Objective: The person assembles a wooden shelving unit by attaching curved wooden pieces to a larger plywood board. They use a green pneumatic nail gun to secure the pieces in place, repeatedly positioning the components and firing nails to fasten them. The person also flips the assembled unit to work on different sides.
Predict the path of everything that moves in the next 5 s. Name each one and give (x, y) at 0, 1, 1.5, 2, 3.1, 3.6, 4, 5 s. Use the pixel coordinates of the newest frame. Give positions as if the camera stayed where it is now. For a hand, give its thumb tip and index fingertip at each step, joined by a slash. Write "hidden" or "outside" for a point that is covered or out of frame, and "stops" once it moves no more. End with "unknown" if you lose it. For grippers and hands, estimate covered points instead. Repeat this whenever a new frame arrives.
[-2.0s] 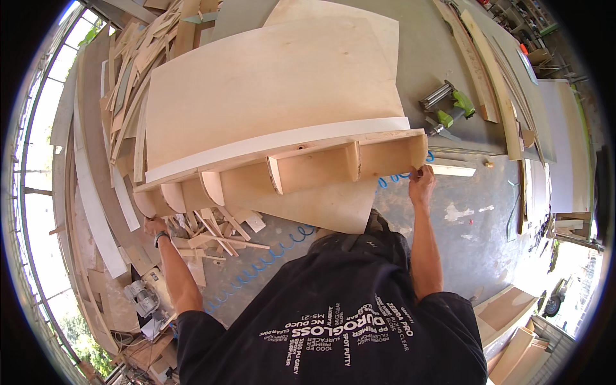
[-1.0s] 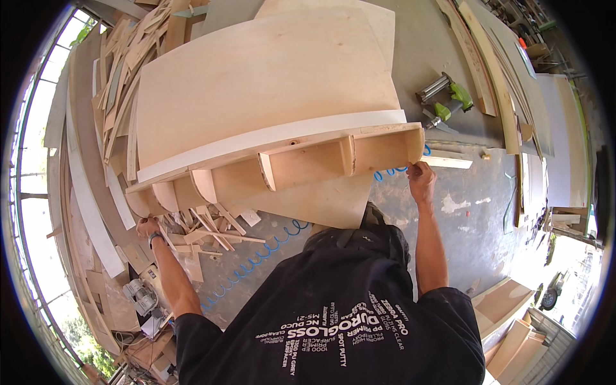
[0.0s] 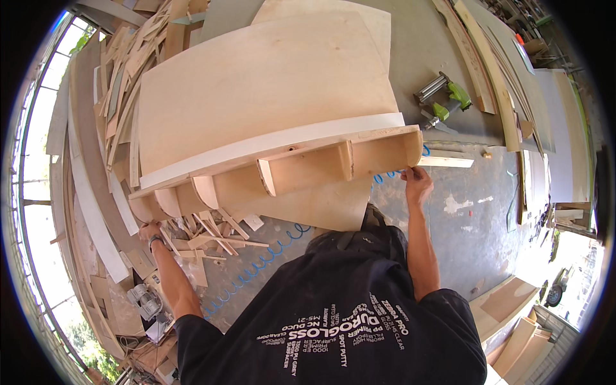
long plywood frame with curved ribs: (269, 174) (234, 184) (234, 185) (235, 184) (237, 181) (231, 187) (231, 188) (267, 175)
left hand: (154, 220)/(152, 222) (151, 209)/(151, 220) (151, 210)/(151, 218) (153, 214)/(150, 219) (154, 222)/(153, 224) (152, 219)/(152, 218) (154, 217)/(151, 215) (150, 212)/(148, 210)
right hand: (410, 167)/(408, 167) (416, 151)/(417, 158) (416, 151)/(416, 157) (411, 159)/(413, 160) (409, 162)/(412, 167) (414, 159)/(419, 160) stops

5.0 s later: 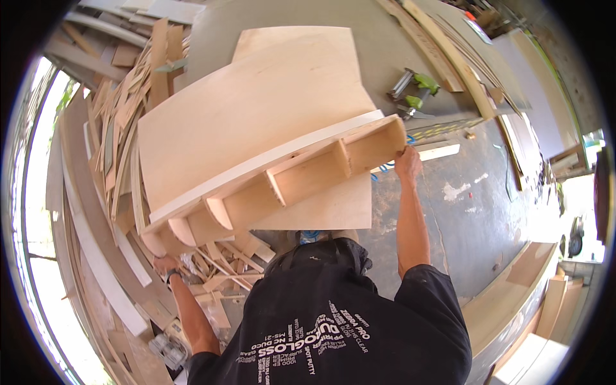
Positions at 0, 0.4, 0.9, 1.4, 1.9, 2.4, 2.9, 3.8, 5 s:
long plywood frame with curved ribs: (276, 185) (275, 184) (282, 179) (353, 149) (353, 149) (353, 149) (353, 149) (353, 149) (307, 170)
small curved plywood piece: hidden hidden hidden (499, 94) (499, 94) (499, 94) (499, 94) (496, 72) (399, 153)
left hand: (163, 251)/(161, 249) (161, 253)/(158, 249) (161, 251)/(155, 248) (226, 261)/(225, 269) (294, 244)/(290, 254) (343, 256)/(342, 264) (405, 255)/(396, 261) (416, 244)/(407, 246) (396, 165)/(383, 131)
right hand: (400, 150)/(403, 151) (397, 151)/(398, 152) (393, 153)/(398, 154) (478, 137)/(475, 135) (494, 108)/(493, 106) (491, 85)/(490, 83) (485, 79)/(485, 80) (484, 79)/(487, 75) (398, 157)/(399, 150)

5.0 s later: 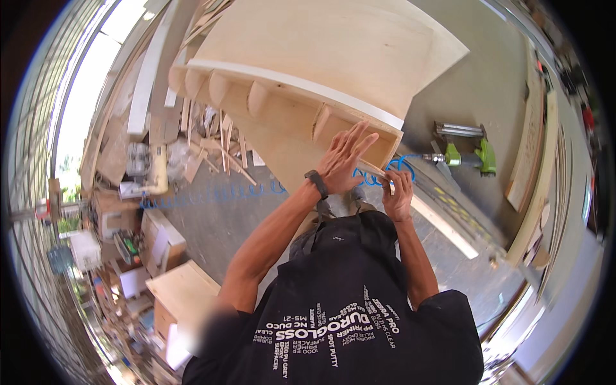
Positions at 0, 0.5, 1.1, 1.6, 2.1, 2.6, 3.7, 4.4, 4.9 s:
long plywood frame with curved ribs: (274, 104) (281, 103) (280, 104) (278, 105) (278, 106) (276, 107) (287, 109) stops
left hand: (364, 178)/(373, 134) (366, 173)/(380, 143) (366, 171)/(368, 154) (366, 170)/(368, 161) (367, 172)/(367, 163) (367, 172)/(366, 167) stops
right hand: (381, 178)/(385, 172) (377, 178)/(386, 171) (378, 178)/(383, 169) (378, 177)/(383, 170) (378, 176)/(385, 174) (383, 182)/(388, 173) (392, 120)/(391, 113) (374, 144)/(393, 132) (379, 146)/(392, 139)

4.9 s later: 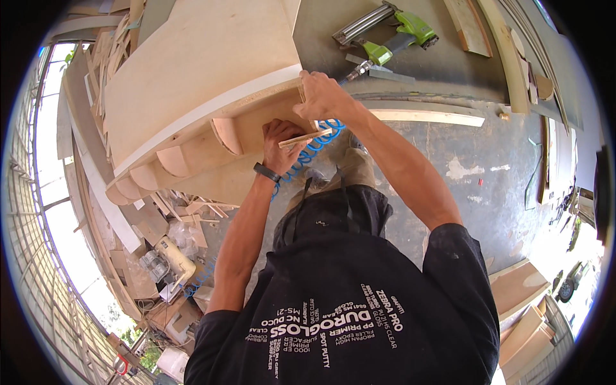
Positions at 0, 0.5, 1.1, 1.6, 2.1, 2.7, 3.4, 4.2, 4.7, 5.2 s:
small curved plywood piece: (305, 138) (306, 138) (304, 138) (308, 136) (312, 138) (308, 149) (311, 149) stops
left hand: (309, 139)/(304, 136) (310, 139)/(303, 137) (309, 139)/(304, 135) (311, 140)/(305, 135) (308, 142)/(305, 138) (301, 149)/(302, 142) (306, 150)/(304, 142) (307, 153)/(305, 141) (307, 153)/(305, 141) (306, 147)/(304, 141)
right hand: (299, 106)/(309, 88) (299, 107)/(309, 85) (333, 138)/(331, 124) (327, 135)/(327, 128) (362, 110)/(369, 97) (391, 49)/(406, 62) (311, 80)/(283, 89) (314, 78)/(286, 90) (311, 75)/(283, 86) (343, 130)/(335, 117)

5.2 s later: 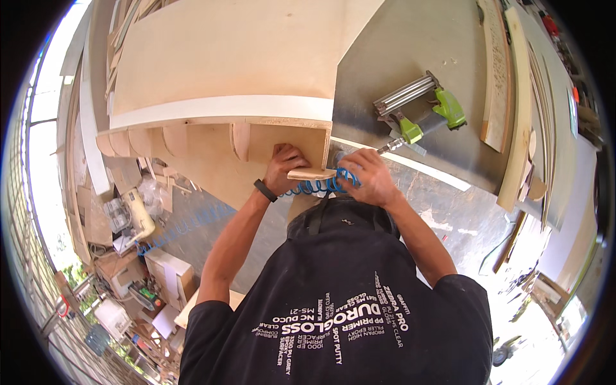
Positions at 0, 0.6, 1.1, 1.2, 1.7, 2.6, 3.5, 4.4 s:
green pneumatic nail gun: (422, 111) (422, 111) (422, 111) (422, 111) (424, 110) (413, 106) (362, 110) (365, 121)
blue coiled air hose: (325, 186) (325, 186) (325, 186) (325, 186) (325, 186) (345, 201) (359, 174) (351, 188)
right hand: (347, 175)/(344, 162) (332, 175)/(335, 169) (332, 174)/(335, 169) (331, 174)/(335, 169) (427, 122)/(441, 133) (413, 125)/(404, 110) (372, 125)/(363, 121) (372, 136)/(367, 130)

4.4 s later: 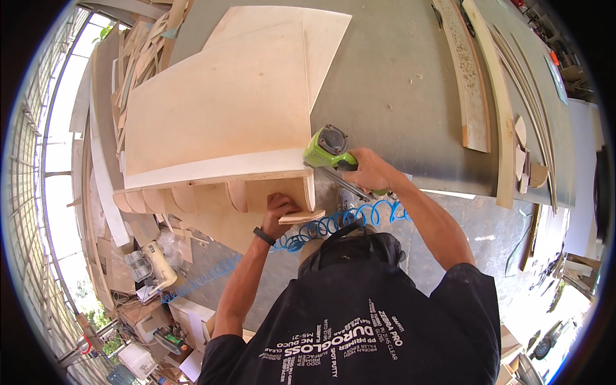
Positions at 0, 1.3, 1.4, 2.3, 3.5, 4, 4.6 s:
small curved plywood piece: (301, 218) (301, 220) (302, 218) (304, 219) (295, 218) (272, 233) (263, 237)
green pneumatic nail gun: (340, 161) (342, 163) (346, 158) (340, 152) (412, 131) stops
blue coiled air hose: (339, 223) (341, 221) (341, 221) (342, 220) (324, 218) stops
left hand: (295, 214)/(299, 211) (297, 217)/(299, 212) (297, 216)/(299, 211) (300, 218)/(301, 212) (295, 220)/(294, 215) (284, 231)/(277, 229) (278, 236)/(269, 230)
right hand: (346, 174)/(343, 168) (350, 177)/(344, 171) (352, 175)/(345, 170) (347, 168)/(345, 165) (419, 130)/(419, 130) (301, 134)/(296, 144) (293, 146)/(297, 160)

